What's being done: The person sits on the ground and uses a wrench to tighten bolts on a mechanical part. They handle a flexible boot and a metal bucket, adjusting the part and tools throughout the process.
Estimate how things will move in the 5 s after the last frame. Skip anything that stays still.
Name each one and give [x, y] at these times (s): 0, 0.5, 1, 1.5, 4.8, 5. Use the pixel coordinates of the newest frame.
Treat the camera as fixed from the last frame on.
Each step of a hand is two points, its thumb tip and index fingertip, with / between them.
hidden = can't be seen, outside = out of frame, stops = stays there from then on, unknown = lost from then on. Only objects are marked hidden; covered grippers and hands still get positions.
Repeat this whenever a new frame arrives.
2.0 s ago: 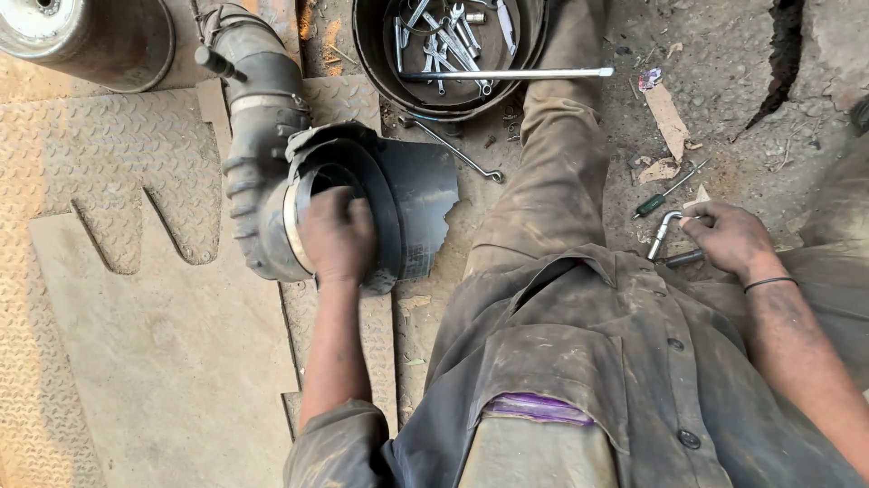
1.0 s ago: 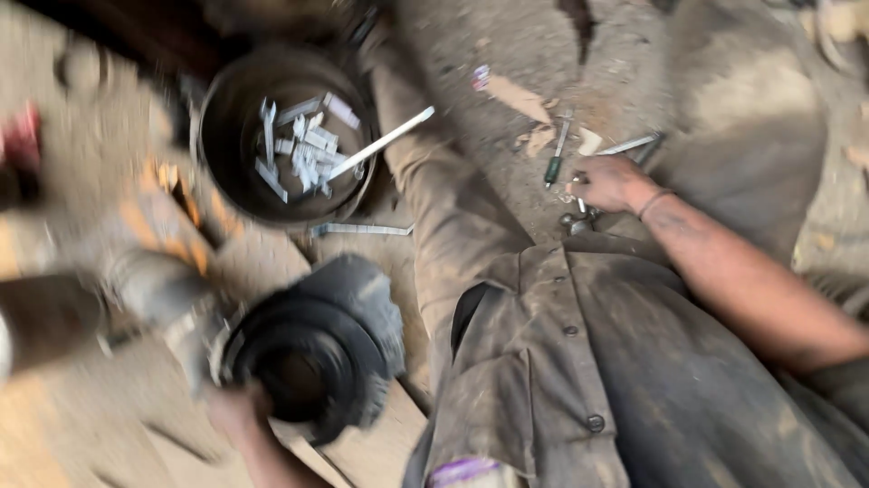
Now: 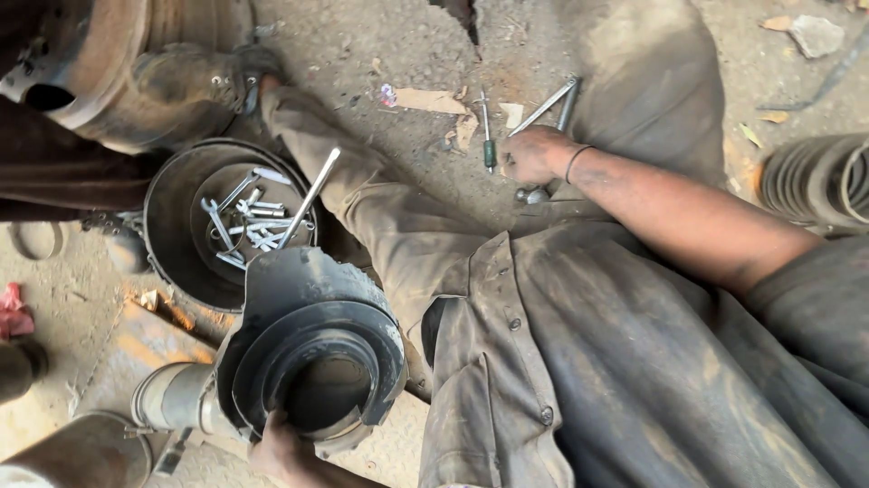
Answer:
rubber intake hose with broken black plastic housing: [285, 366] [286, 362] [297, 451] stops
round metal bucket of tools: [234, 224] [234, 224] [234, 224] [234, 224] [851, 10] [844, 11]
left hand: [278, 406]/[270, 412] [275, 397]/[256, 431] [317, 315]/[300, 313] [230, 183]/[235, 187] [238, 260]/[215, 253] [309, 291]/[292, 286]
right hand: [508, 173]/[506, 166] [506, 160]/[503, 146] [574, 84]/[561, 68] [543, 69]/[533, 50] [781, 87]/[757, 82] [725, 83]/[698, 86]

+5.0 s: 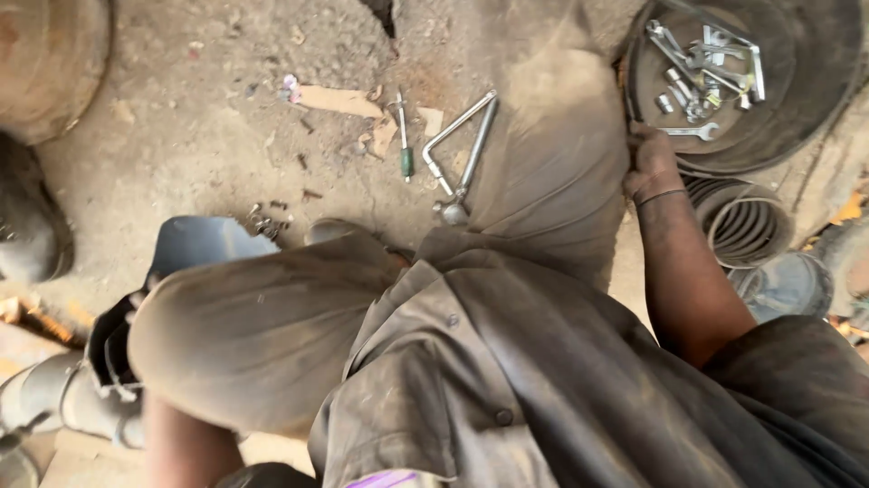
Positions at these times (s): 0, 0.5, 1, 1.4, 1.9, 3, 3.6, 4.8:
rubber intake hose with broken black plastic housing: [122, 339] [122, 347] [99, 284] [151, 142] [189, 149] [194, 126] [196, 150] [196, 150]
round metal bucket of tools: [740, 75] [706, 64] stops
L-shaped chrome socket wrench: [448, 130] [448, 130] [448, 130] [448, 130] [448, 130] [456, 135] [455, 64] [419, 88]
left hand: [203, 309]/[183, 302] [295, 334]/[277, 332] [218, 287]/[188, 286] [283, 97]/[248, 69] [295, 105]/[247, 71] [325, 122]/[280, 118] [388, 113]/[386, 144] [354, 97]/[373, 110]
right hand: [636, 116]/[613, 115] [622, 27]/[619, 34] [592, 31]/[590, 32] [538, 1]/[537, 2] [429, 137]/[431, 135] [455, 100]/[452, 114] [436, 42]/[443, 67] [421, 66]/[416, 81]

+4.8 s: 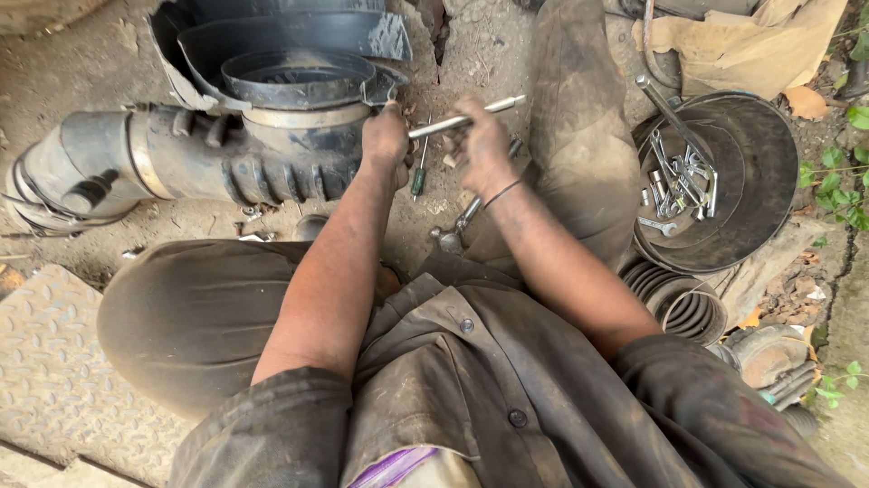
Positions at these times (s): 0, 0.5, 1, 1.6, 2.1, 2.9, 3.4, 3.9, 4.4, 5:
L-shaped chrome socket wrench: [455, 122] [462, 115] [417, 106] hidden hidden [352, 131] [365, 148] [425, 162] [375, 135] [342, 120]
left hand: [391, 110]/[405, 128] [403, 117]/[415, 126] [403, 129]/[417, 134] [398, 117]/[410, 121] [410, 129]/[413, 134] [336, 150]/[317, 136] [384, 169]/[368, 160] [449, 193]/[447, 191] [374, 159]/[346, 155] [346, 145]/[305, 146]
right hand: [468, 105]/[460, 116] [532, 30]/[526, 56] unknown

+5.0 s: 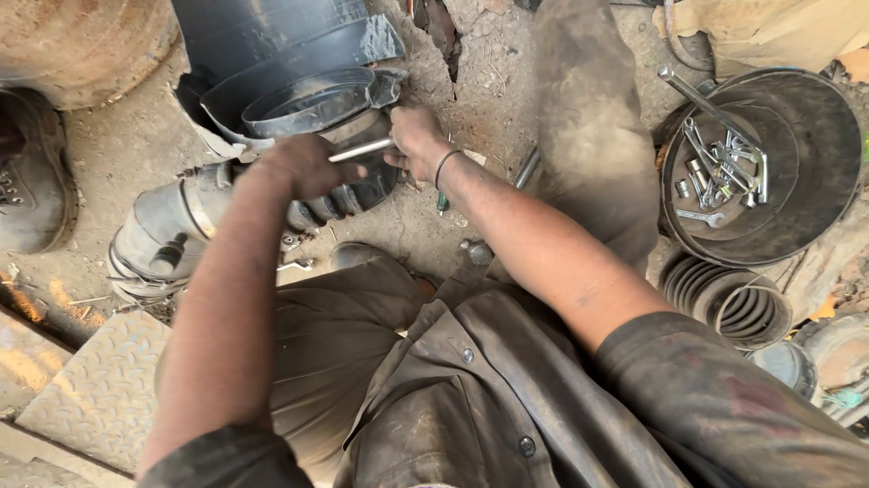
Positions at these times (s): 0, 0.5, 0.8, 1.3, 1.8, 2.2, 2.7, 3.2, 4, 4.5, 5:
rubber intake hose with broken black plastic housing: [272, 142] [272, 142] [272, 142] [272, 142] [310, 165] [308, 161] [300, 149] [309, 140] [291, 160] [255, 172] [319, 166]
L-shaped chrome socket wrench: [361, 150] [397, 179] [447, 177] [438, 184] [414, 197] [431, 178] [449, 123] [438, 137] [459, 146] [437, 76] hidden
left hand: [367, 174]/[330, 179] [405, 196]/[398, 196] [465, 200]/[465, 201] [444, 203]/[419, 202] [378, 122]/[361, 140] [380, 117]/[357, 136] [353, 107]/[337, 127] [392, 75]/[340, 69] [396, 114]/[357, 132] [361, 125]/[334, 145] [389, 136]/[380, 145]
right hand: [395, 118]/[389, 123] [394, 115]/[405, 121] [424, 131]/[425, 127] [422, 127]/[415, 129] [417, 135]/[419, 142] [390, 203]/[396, 222] [458, 155]/[474, 158] [448, 179]/[449, 181] [512, 111]/[512, 113] outside [305, 167]/[326, 160]

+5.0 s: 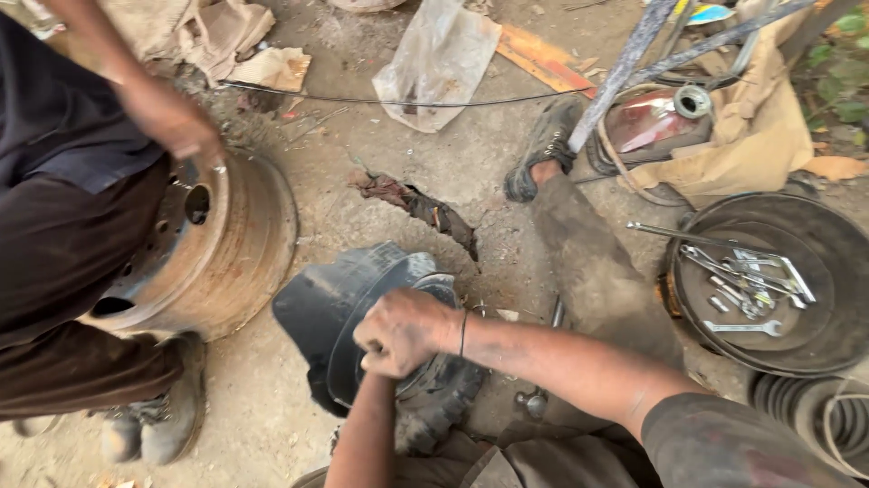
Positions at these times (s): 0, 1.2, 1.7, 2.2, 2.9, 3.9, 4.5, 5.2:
rubber intake hose with broken black plastic housing: [380, 352] [392, 333] [392, 348] [389, 340] [386, 338] [351, 327] [404, 361] [399, 355]
L-shaped chrome socket wrench: hidden [472, 357] [494, 358] [480, 376] [487, 370] [482, 298] [509, 341] [439, 336]
left hand: [434, 316]/[428, 324] [458, 333]/[445, 326] [458, 328]/[443, 316] [458, 329]/[436, 318] [457, 330]/[432, 325] [406, 310]/[384, 318] [441, 312]/[416, 306] [420, 294]/[405, 296]
right hand: [368, 360]/[382, 351] [417, 432]/[423, 429] [479, 439]/[485, 438] [476, 322]/[479, 320] [459, 378]/[456, 383] [511, 312]/[522, 310] [522, 395]/[523, 372] [438, 408]/[433, 381]

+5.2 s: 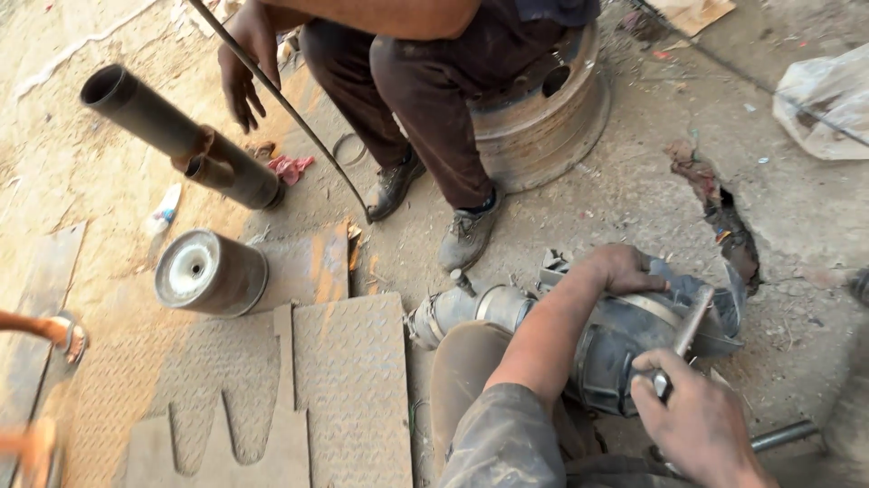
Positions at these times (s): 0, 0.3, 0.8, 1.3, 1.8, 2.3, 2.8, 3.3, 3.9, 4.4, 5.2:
rubber intake hose with broken black plastic housing: [597, 319] [601, 312] [576, 297] [602, 296] [613, 298] [631, 326] [610, 303] [599, 296] [596, 325] [621, 321] [639, 325]
L-shaped chrome socket wrench: [687, 336] [688, 324] [677, 269] [704, 265] [684, 267] [765, 368] [758, 354] [809, 349] [716, 295] [653, 258] [719, 386]
left hand: [674, 290]/[646, 280] [653, 256]/[628, 258] [613, 223]/[591, 219] [610, 223]/[588, 233] [668, 225]/[655, 240] [708, 301]/[667, 297] [672, 293]/[640, 293] [683, 305]/[652, 306] [633, 309]/[621, 309] [630, 238]/[619, 232] [662, 360]/[635, 336]
right hand: [631, 384]/[639, 362] [645, 367]/[652, 359] [650, 311]/[648, 295] [699, 312]/[686, 297] [657, 318]/[656, 310] [790, 430]/[780, 393] outside/[864, 391] outside [613, 256]/[625, 271] [611, 290]/[633, 283] [648, 390]/[651, 370]

